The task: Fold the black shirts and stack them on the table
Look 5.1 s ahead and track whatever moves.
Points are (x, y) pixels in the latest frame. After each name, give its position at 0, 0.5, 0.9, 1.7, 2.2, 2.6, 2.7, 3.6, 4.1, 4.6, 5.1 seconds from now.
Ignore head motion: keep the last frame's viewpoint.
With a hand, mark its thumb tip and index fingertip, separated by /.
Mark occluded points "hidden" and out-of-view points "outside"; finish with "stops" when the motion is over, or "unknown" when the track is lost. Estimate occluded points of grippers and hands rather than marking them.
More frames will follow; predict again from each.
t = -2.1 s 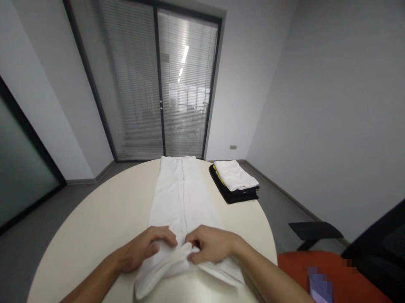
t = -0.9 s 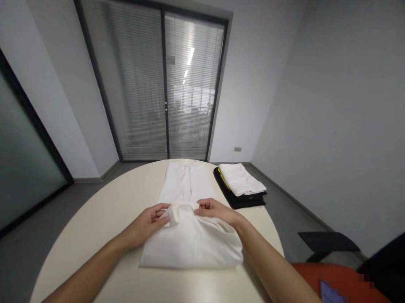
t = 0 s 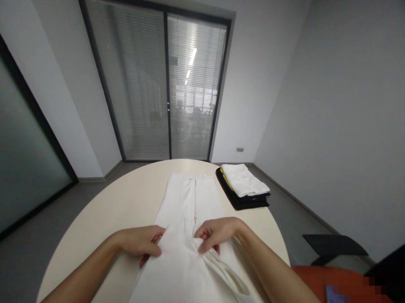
left hand: (160, 262)/(171, 258) (172, 210)/(171, 204) (171, 208)/(169, 198) (167, 225)/(171, 207) (168, 206)/(164, 190) (167, 214)/(169, 200) (167, 210)/(167, 196) (167, 201)/(166, 197) (166, 203)/(165, 205) (166, 194)/(165, 196) (167, 193)/(165, 193)
right hand: (201, 256)/(203, 252) (195, 198)/(195, 198) (219, 245)/(209, 215) (220, 225)/(219, 224) (209, 201)/(209, 202) (212, 213)/(213, 210) (213, 208)/(213, 206) (213, 198)/(211, 199) (216, 203)/(216, 203) (215, 193)/(215, 193) (217, 194)/(218, 189)

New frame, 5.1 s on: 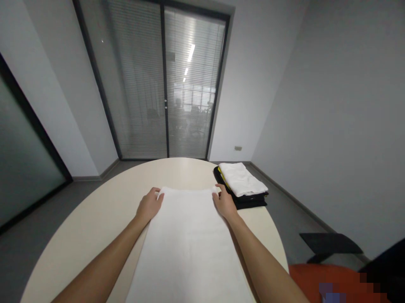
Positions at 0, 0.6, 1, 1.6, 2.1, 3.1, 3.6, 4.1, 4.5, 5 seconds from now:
white trousers: (189, 244) (187, 244) (190, 242) (190, 240) (189, 240) (189, 231) (187, 215) (186, 228) (187, 232) (187, 233)
left hand: (163, 194)/(161, 193) (176, 207)/(176, 198) (179, 207)/(177, 196) (159, 197)/(159, 187) (158, 200)/(161, 194) (159, 190)/(162, 184) (155, 187)/(158, 181) (149, 215)/(154, 214) (151, 232)/(155, 233) (156, 239)/(159, 236)
right hand: (215, 193)/(215, 189) (199, 211)/(201, 198) (197, 208)/(198, 195) (212, 195)/(215, 187) (213, 194)/(213, 193) (218, 186)/(220, 186) (220, 187)/(219, 187) (225, 210)/(214, 204) (226, 218)/(221, 219) (224, 228)/(212, 215)

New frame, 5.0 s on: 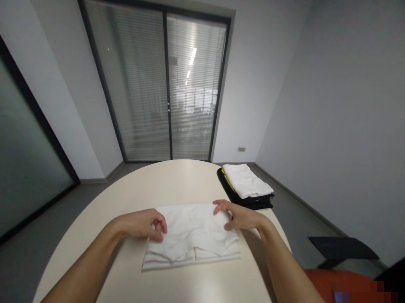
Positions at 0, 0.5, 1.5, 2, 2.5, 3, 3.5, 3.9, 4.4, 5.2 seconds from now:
white trousers: (192, 235) (191, 235) (189, 212) (188, 213) (183, 214) (200, 223) (200, 225) (203, 226) (206, 224) (204, 222)
left hand: (161, 240)/(163, 238) (182, 275)/(192, 220) (183, 217)/(186, 205) (182, 226)/(186, 206) (175, 205)/(177, 197) (184, 222)/(179, 228) unknown
right hand: (229, 230)/(216, 217) (209, 275)/(196, 213) (194, 218)/(193, 202) (192, 203)/(196, 191) (190, 220)/(188, 204) (218, 201)/(216, 204) (209, 202)/(215, 206) (212, 202)/(218, 201) (215, 200)/(217, 198) (215, 195)/(217, 193)

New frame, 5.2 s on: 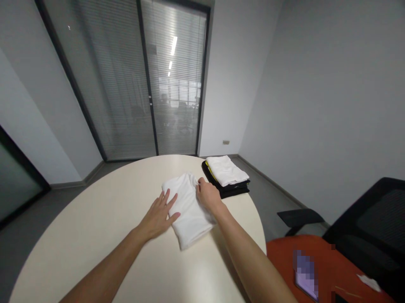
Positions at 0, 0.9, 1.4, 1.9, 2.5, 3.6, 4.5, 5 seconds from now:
white trousers: (188, 210) (223, 159) (226, 157) (226, 165) (226, 173) stops
right hand: (198, 185)/(200, 184) (225, 137)/(226, 136) (229, 138)/(229, 138) unknown

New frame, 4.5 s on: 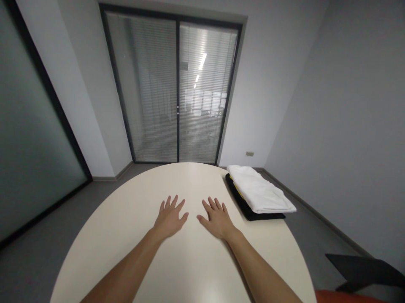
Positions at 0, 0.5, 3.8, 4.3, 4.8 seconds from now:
white trousers: (258, 190) (258, 190) hidden (166, 244) (135, 220)
white shirt: (274, 196) (274, 196) (274, 196) (274, 196) (252, 189)

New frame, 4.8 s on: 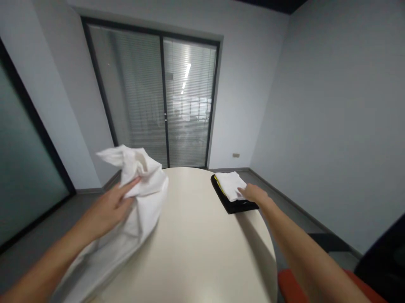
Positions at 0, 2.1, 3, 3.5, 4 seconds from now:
white trousers: (130, 215) hidden (165, 227) stops
white shirt: (231, 185) (141, 241) (113, 262) (100, 255) (140, 215)
left hand: (130, 194)/(134, 181) (105, 260)/(101, 230) (78, 247)/(83, 244) unknown
right hand: (240, 188)/(246, 189) (175, 193)/(179, 183) (176, 227)/(180, 213) (162, 286)/(158, 282) (204, 168)/(199, 171)

